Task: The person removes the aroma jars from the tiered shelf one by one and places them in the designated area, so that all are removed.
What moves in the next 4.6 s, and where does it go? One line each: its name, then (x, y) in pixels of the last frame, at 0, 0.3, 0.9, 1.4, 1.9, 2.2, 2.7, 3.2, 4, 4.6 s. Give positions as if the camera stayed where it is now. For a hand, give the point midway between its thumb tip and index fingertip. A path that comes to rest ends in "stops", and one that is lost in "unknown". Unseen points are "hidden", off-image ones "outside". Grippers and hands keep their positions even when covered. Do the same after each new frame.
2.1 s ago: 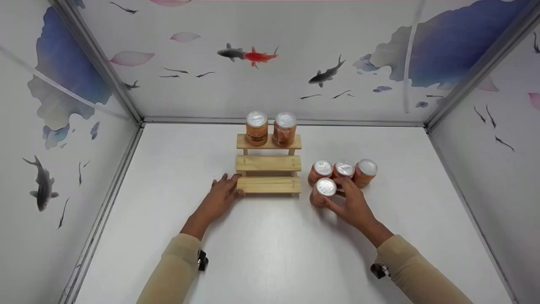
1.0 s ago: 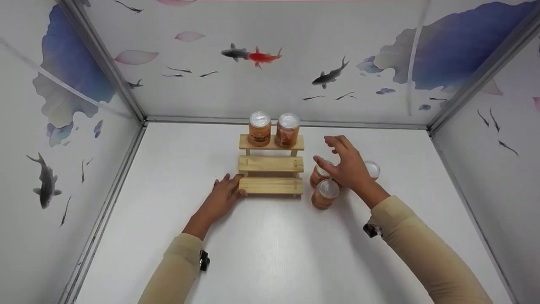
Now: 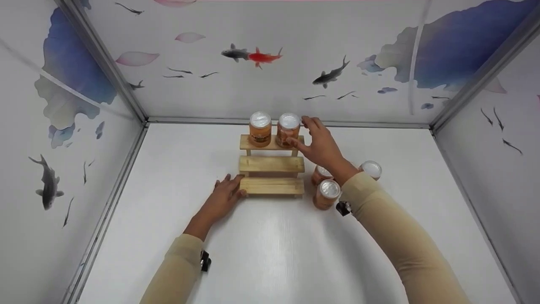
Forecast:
orange aroma jar with silver lid: (289, 130) (288, 130) (288, 130) (289, 130) (298, 133) (308, 137) (327, 151) (343, 164) (357, 181) (353, 191)
right hand: (298, 130) (297, 128) (294, 125) (292, 126) (301, 130) (311, 134) (330, 148) (348, 160) (362, 178) (358, 187)

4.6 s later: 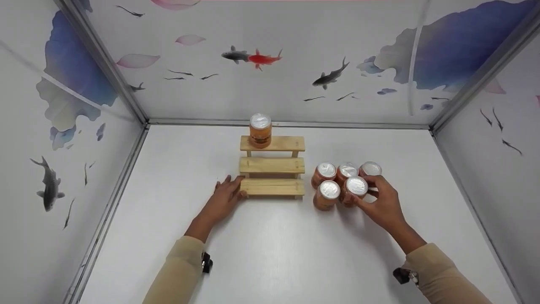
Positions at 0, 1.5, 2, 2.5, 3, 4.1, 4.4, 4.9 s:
right hand: (358, 188) (354, 192) (355, 193) (358, 183) (351, 163) (298, 137) (285, 134) (270, 129)

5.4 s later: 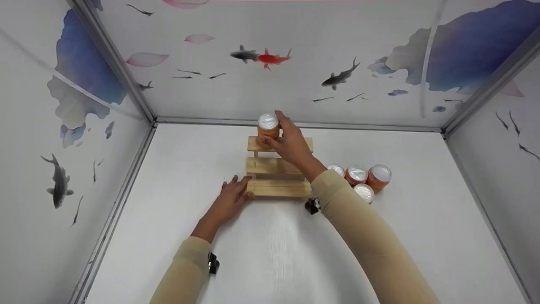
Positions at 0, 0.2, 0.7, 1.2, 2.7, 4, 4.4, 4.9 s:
orange aroma jar with silver lid: (268, 131) (268, 131) (271, 131) (284, 134) (358, 162) (394, 190) (388, 198) (384, 200)
right hand: (274, 127) (274, 127) (275, 128) (287, 132) (362, 160) (398, 188) (392, 195) (388, 199)

